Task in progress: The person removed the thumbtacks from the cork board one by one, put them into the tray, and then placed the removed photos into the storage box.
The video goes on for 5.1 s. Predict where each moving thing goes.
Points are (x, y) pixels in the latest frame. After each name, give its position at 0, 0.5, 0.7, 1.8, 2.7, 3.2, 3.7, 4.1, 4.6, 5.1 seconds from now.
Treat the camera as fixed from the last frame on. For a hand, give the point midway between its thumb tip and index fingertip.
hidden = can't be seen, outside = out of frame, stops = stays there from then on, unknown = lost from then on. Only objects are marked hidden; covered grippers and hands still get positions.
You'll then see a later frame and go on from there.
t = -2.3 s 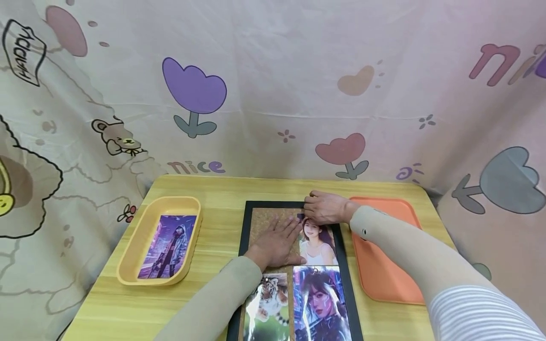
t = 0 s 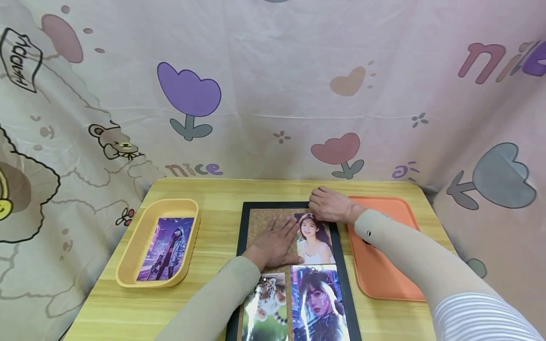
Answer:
right hand: (309, 210) (335, 198) (351, 199) (384, 229) (381, 230) (355, 236) (330, 248) (326, 250) stops

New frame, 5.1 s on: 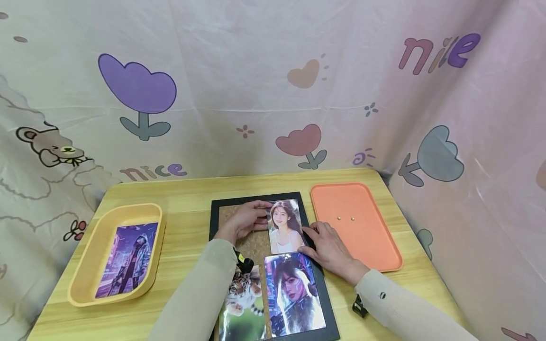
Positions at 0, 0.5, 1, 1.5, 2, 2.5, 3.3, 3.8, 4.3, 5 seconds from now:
photo of woman in white top: (285, 226) (286, 227) (283, 221) (258, 213) (220, 223) (170, 232) (118, 251) (116, 255) (116, 254) (121, 252)
left hand: (264, 210) (265, 212) (262, 208) (236, 199) (202, 205) (148, 215) (93, 236) (97, 239) (97, 238) (102, 236)

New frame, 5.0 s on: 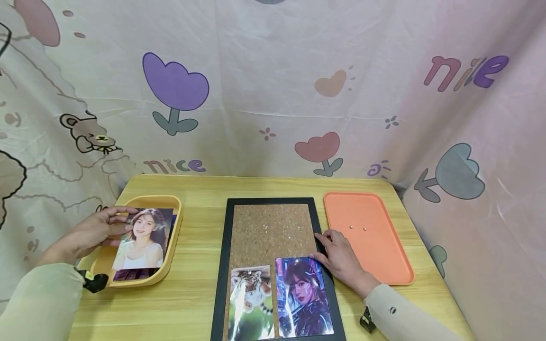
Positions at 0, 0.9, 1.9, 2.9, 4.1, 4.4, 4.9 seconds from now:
photo of woman in white top: (144, 239) (149, 242) (164, 247) stops
yellow plastic storage box: (136, 242) (138, 242) (158, 245) stops
left hand: (127, 222) (133, 225) (152, 230) (152, 235) (235, 297) (234, 301) (232, 301)

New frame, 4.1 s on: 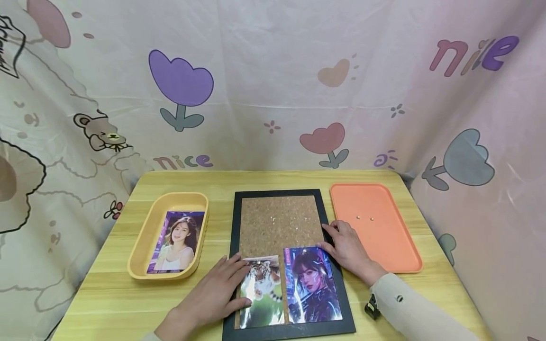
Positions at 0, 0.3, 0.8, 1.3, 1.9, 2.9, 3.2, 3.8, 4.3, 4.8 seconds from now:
right hand: (317, 235) (317, 235) (316, 235) (297, 237) (255, 259) (247, 269) (245, 269) (246, 268) stops

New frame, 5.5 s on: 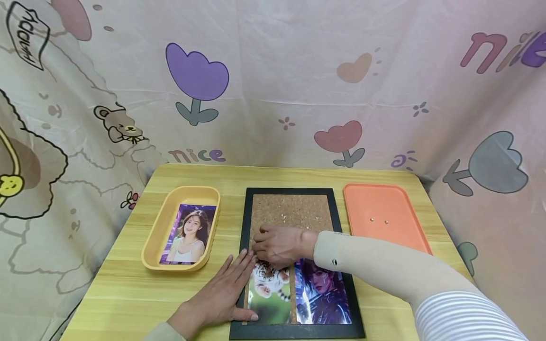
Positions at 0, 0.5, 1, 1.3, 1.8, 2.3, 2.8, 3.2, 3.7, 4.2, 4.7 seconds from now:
right hand: (256, 262) (256, 263) (255, 265) (256, 265) (254, 263) (256, 259) (265, 253) (277, 244) (293, 237) (319, 227) (354, 216)

